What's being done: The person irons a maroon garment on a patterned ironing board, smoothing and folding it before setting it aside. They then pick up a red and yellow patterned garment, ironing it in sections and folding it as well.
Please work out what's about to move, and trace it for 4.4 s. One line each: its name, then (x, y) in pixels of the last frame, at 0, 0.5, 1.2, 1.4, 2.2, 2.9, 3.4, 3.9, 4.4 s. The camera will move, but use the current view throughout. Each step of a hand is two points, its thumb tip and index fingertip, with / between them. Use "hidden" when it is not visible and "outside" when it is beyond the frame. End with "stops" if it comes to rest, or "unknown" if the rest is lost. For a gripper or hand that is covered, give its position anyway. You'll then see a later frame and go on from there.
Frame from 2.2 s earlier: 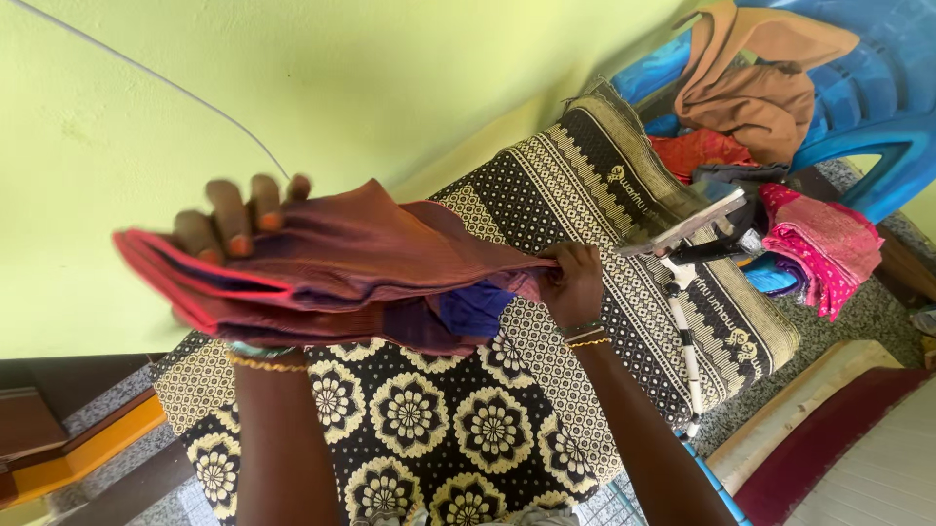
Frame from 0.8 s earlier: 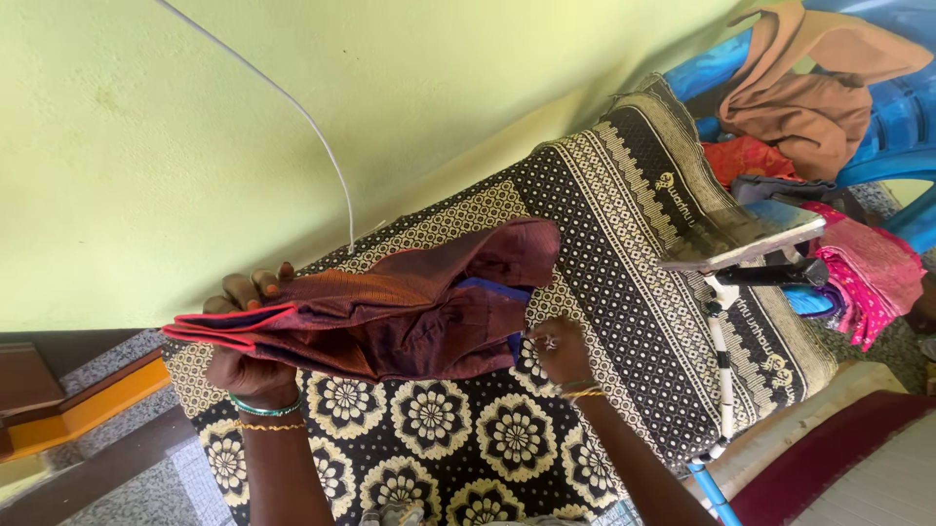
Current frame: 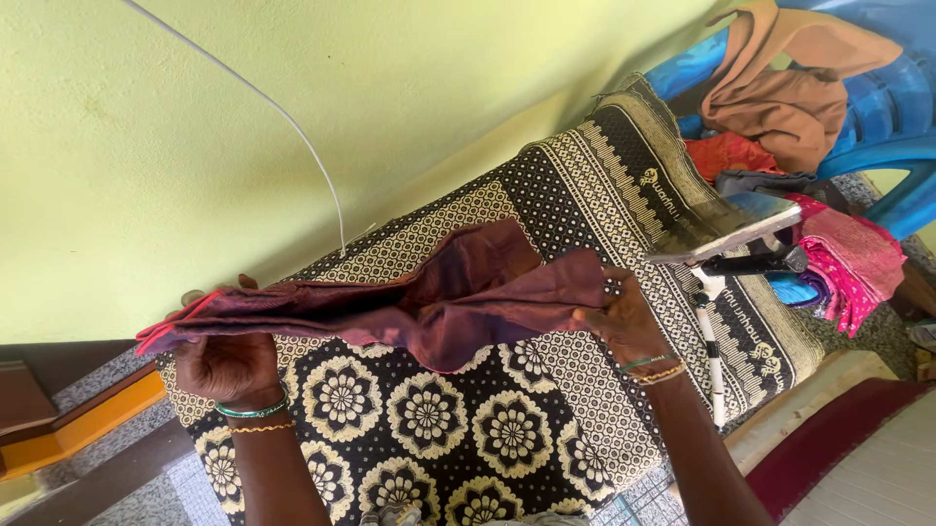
maroon blouse with pink trim: (402, 307) (381, 314) (377, 354) (372, 354) (369, 356) (369, 354) (371, 353) (370, 348) (364, 344)
left hand: (193, 331)/(182, 316) (187, 311)/(187, 298) (189, 344)/(216, 312) (192, 349)/(216, 317) (187, 350)/(212, 315) (190, 344)/(215, 323) (186, 358)/(194, 337) (164, 366)/(192, 339) (182, 325)/(192, 301)
right hand: (578, 311)/(596, 276) (548, 389)/(548, 389) (528, 367)/(528, 351) (494, 359)/(492, 346) (492, 332)/(491, 329) (525, 292)/(528, 264) (545, 264)/(544, 252) (539, 270)/(539, 258) (536, 351)/(516, 350)

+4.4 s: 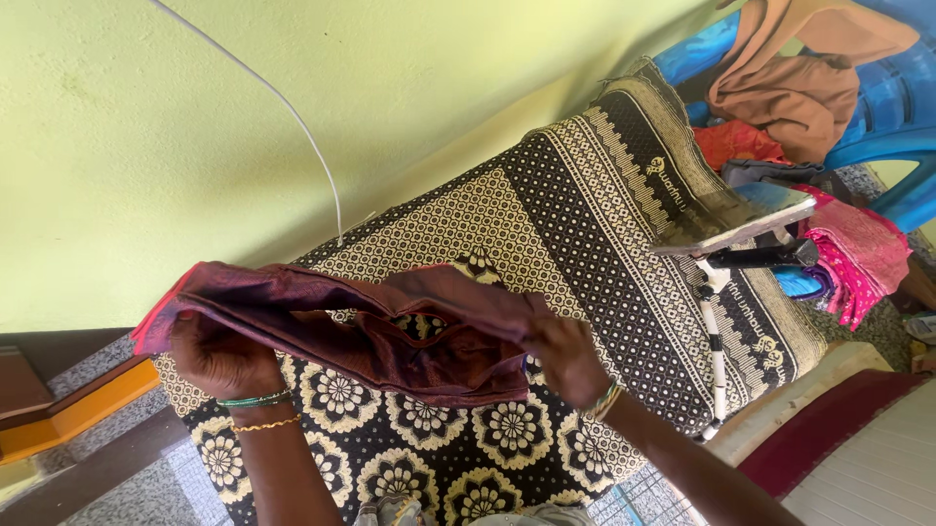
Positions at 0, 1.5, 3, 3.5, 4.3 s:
maroon blouse with pink trim: (366, 333) (371, 350) (357, 368) (340, 366) (342, 340)
left hand: (180, 311)/(190, 287) (180, 360)/(169, 337) (143, 355)/(153, 333) (113, 374)/(135, 377) (143, 359)/(129, 341)
right hand: (538, 341)/(518, 340) (529, 353)/(532, 350) (537, 430)/(525, 425) (516, 329)/(511, 330) (531, 330)/(544, 322)

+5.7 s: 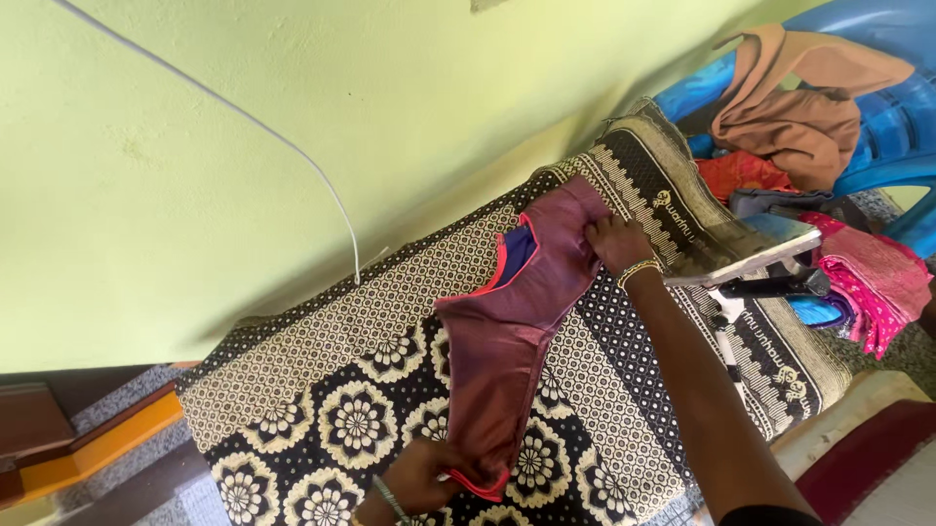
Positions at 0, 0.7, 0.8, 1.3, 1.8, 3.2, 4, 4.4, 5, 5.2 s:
maroon blouse with pink trim: (515, 314) (520, 309) (520, 310) (534, 298) (547, 262) (540, 270) (539, 269) (539, 271) (536, 265) (529, 270)
clothes iron with black handle: (750, 264) (750, 264) (750, 264) (750, 264) (750, 264) (750, 264) (750, 264) (738, 256) (631, 220) (584, 242)
left hand: (459, 483)/(480, 479) (488, 467)/(495, 457) (503, 466)/(509, 460) (475, 292)/(490, 319) (485, 330)/(473, 297) (477, 347)/(458, 333) (484, 332)/(462, 310) (552, 321)/(511, 288) (531, 313)/(484, 282) (539, 314)/(486, 279)
right hand: (598, 241)/(593, 229) (530, 433)/(493, 354) (535, 470)/(491, 395) (520, 397)/(504, 384) (569, 253)/(571, 242) (496, 318)/(500, 264) (722, 343)/(759, 327) (732, 273)/(732, 272) (636, 229)/(639, 215) (578, 244)/(586, 218)

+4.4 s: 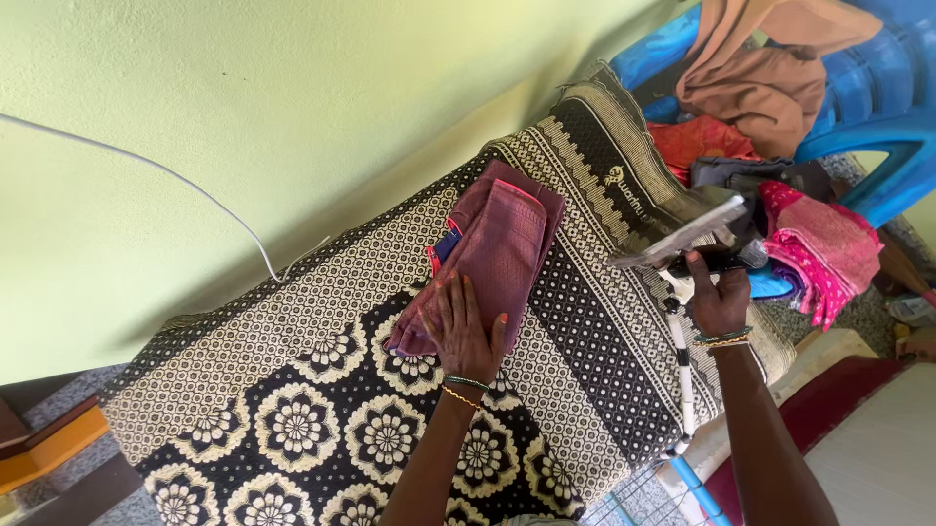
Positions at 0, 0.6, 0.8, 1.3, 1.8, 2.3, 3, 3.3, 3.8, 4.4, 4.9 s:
maroon blouse with pink trim: (487, 260) (477, 241) (469, 247) (457, 249) (456, 269) (464, 257) (470, 256) (478, 252) (484, 252) (493, 252) (495, 258)
clothes iron with black handle: (690, 245) (569, 209) (521, 233) (489, 221) (488, 207) (490, 188) (531, 220) (561, 242) (613, 253) (664, 205) (675, 229)
left hand: (501, 314)/(458, 279) (479, 306)/(428, 274) (488, 306)/(432, 271) (492, 308)/(432, 272) (496, 313)/(435, 272) (501, 312)/(436, 273) (500, 316)/(437, 272) (499, 316)/(436, 271) (497, 317)/(434, 273) (494, 319)/(432, 274) (469, 321)/(419, 273)
right hand: (691, 258)/(691, 256) (586, 215)/(591, 198) (526, 232)/(537, 202) (487, 207)/(513, 204) (486, 187)/(515, 180) (492, 165)/(520, 164) (531, 192)/(561, 192) (564, 218)/(587, 217) (665, 212)/(641, 265) (711, 216)/(671, 224) (707, 231)/(682, 230)

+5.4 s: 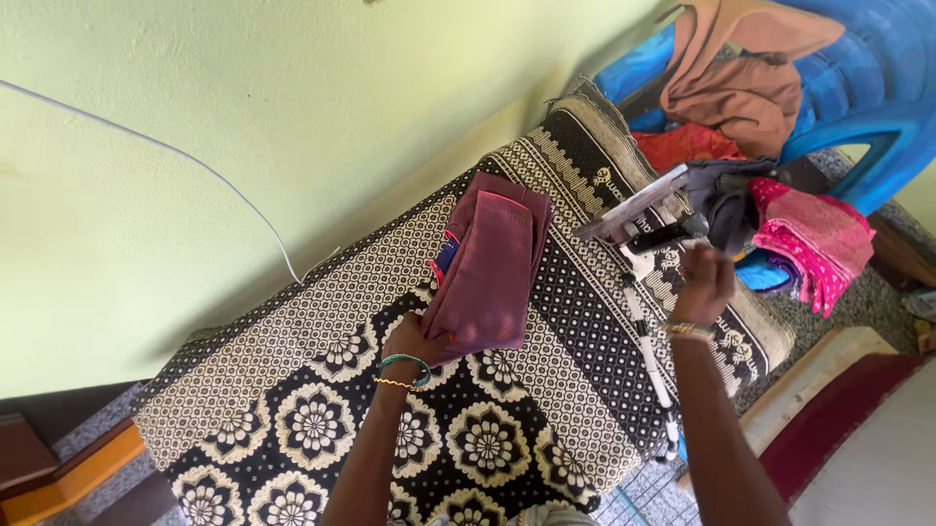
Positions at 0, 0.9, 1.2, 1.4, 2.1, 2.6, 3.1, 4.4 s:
maroon blouse with pink trim: (490, 267) (517, 357) (655, 369) (749, 368) (788, 166) (832, 238) stops
red and yellow patterned blouse: (684, 146) (684, 146) (684, 146) (684, 146) (684, 146) (684, 146) (700, 101) hidden
left hand: (448, 341)/(423, 331) (484, 441)/(485, 417) (533, 433)/(529, 418) (604, 393)/(595, 380) (728, 189)/(711, 148) (637, 243)/(636, 226) (673, 256)/(665, 238) (640, 241)/(651, 230)
right hand: (710, 254)/(702, 254) (535, 312)/(540, 307) (696, 373)/(690, 357) (791, 394)/(813, 366) (766, 249)/(762, 246) (744, 277)/(731, 284) (611, 205)/(608, 194) unknown

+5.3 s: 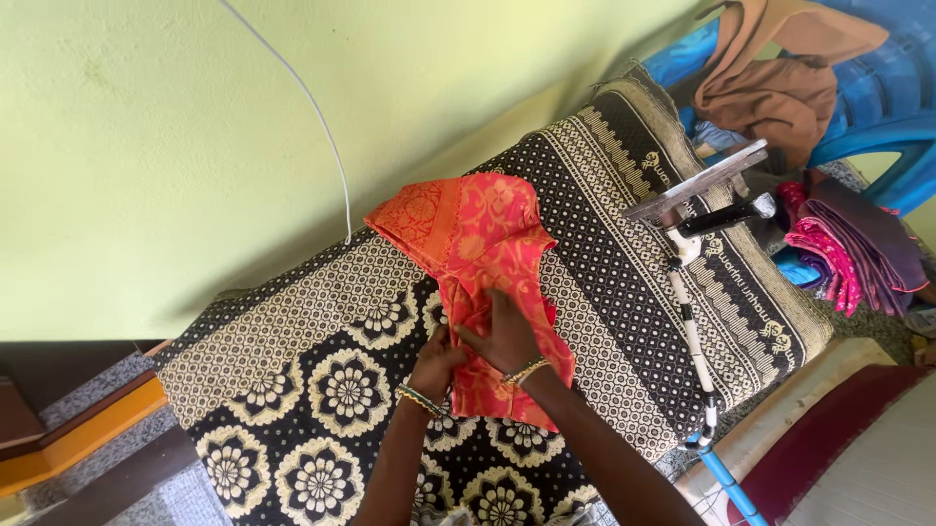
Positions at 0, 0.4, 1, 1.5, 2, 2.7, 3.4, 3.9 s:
clothes iron with black handle: (705, 196) (705, 196) (705, 196) (705, 196) (705, 196) (705, 196) (705, 196) (625, 206)
red and yellow patterned blouse: (486, 285) (442, 313) (392, 395) (361, 372) (350, 420) (367, 421) (365, 403) (363, 391)
left hand: (462, 349)/(465, 325) (376, 333)/(386, 330) (308, 389)/(301, 366) (270, 415)/(252, 394) (356, 462)/(353, 450) (401, 435)/(382, 422) (401, 317)/(374, 305) (411, 334)/(385, 325)
right hand: (464, 324)/(488, 292) (528, 323)/(524, 322) (508, 341)/(532, 300) (504, 291)/(535, 257) (482, 423)/(487, 413) (539, 314)/(539, 310) (591, 302)/(615, 292) (630, 216)/(636, 214)

